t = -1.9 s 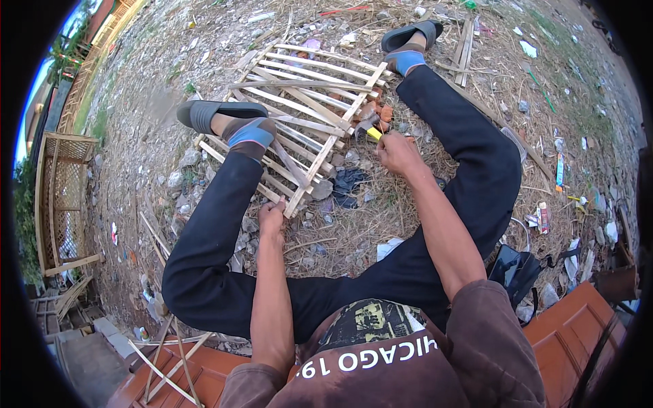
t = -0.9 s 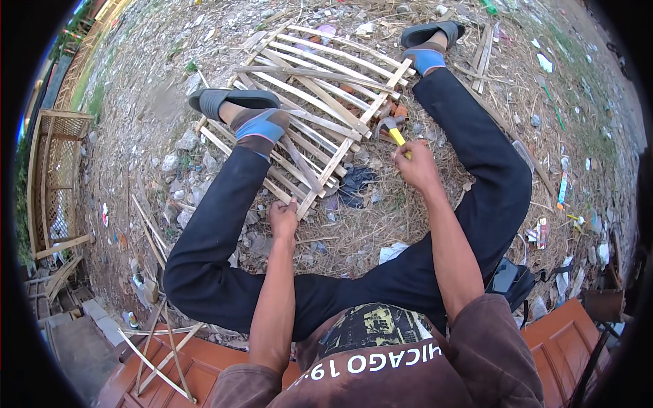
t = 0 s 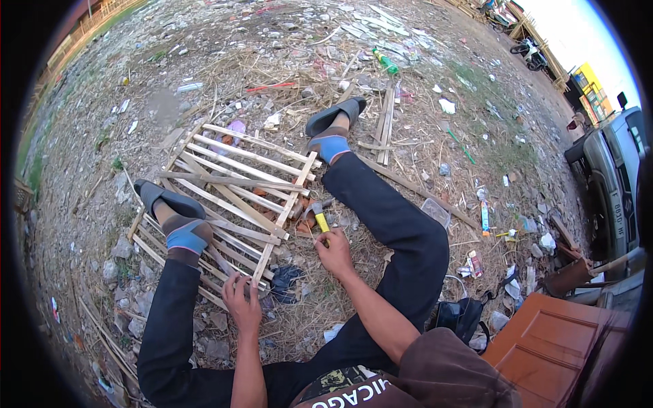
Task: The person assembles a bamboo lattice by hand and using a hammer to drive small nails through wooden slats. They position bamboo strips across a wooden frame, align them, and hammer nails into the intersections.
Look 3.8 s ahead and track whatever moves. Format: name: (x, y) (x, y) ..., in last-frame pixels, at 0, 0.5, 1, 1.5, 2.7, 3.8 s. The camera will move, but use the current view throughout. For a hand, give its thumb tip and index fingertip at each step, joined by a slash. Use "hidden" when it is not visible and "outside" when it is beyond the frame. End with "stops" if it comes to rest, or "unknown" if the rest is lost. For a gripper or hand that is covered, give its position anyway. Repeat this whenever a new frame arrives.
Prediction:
greyish-brown bamboo slat: (216, 257) (211, 255) (211, 249) (211, 249) (196, 232) (206, 245)

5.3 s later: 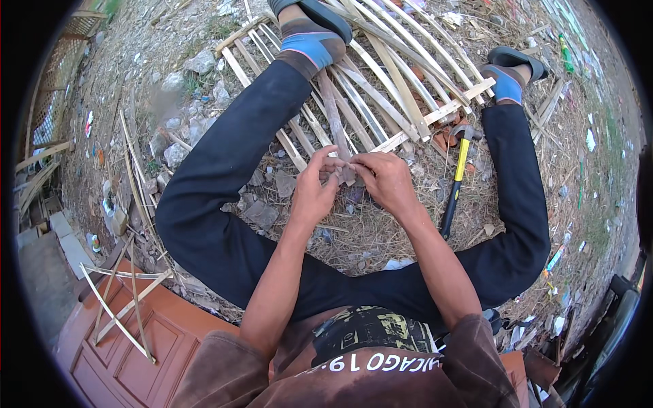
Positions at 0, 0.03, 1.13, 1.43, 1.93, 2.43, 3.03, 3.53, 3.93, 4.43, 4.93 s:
claw hammer with yellow and black handle: (458, 178) (458, 178) (458, 178) (458, 178) (458, 178) (453, 181) (483, 174) (426, 179) (271, 237) (221, 272) (161, 254)
small metal nail: (346, 164) (346, 165) (372, 173) (379, 184) (388, 189) (400, 182) (395, 207) (270, 250) (203, 269) (209, 271) (178, 215)
left hand: (337, 176)/(336, 148) (336, 175)/(334, 148) (365, 188)/(361, 171) (361, 180)/(370, 175) (380, 193)/(385, 183) (398, 185)/(396, 176) (402, 212)/(403, 204) (140, 264)/(132, 261) (204, 272)/(200, 269) (210, 277)/(207, 273) (179, 220)/(176, 216)
right hand: (357, 167)/(357, 160) (357, 166)/(356, 159) (383, 181)/(377, 167) (387, 197)/(384, 183) (391, 204)/(392, 188) (442, 195)/(459, 190) (478, 186)/(482, 183) (424, 193)/(431, 194) (284, 258)/(292, 253) (228, 277)/(237, 275) (179, 266)/(185, 257)

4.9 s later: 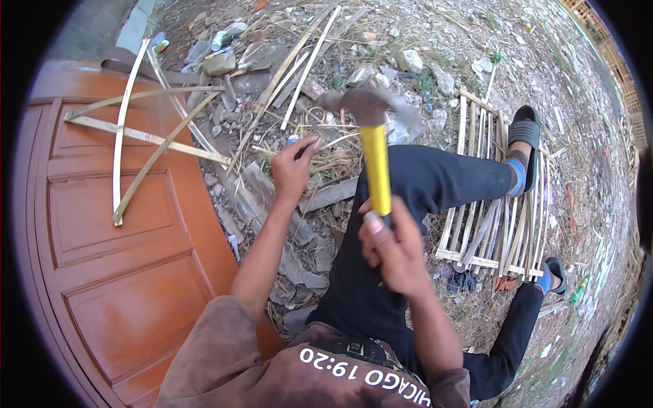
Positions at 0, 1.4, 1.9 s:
claw hammer with yellow and black handle: (380, 189) (509, 186) (474, 112)
small metal nail: (319, 141) (418, 102) (408, 98)
left hand: (317, 145)/(315, 138) (411, 100)/(405, 99) (408, 100)/(406, 95)
right hand: (371, 213)/(367, 208) (496, 199)/(493, 195) (469, 125)/(470, 121)

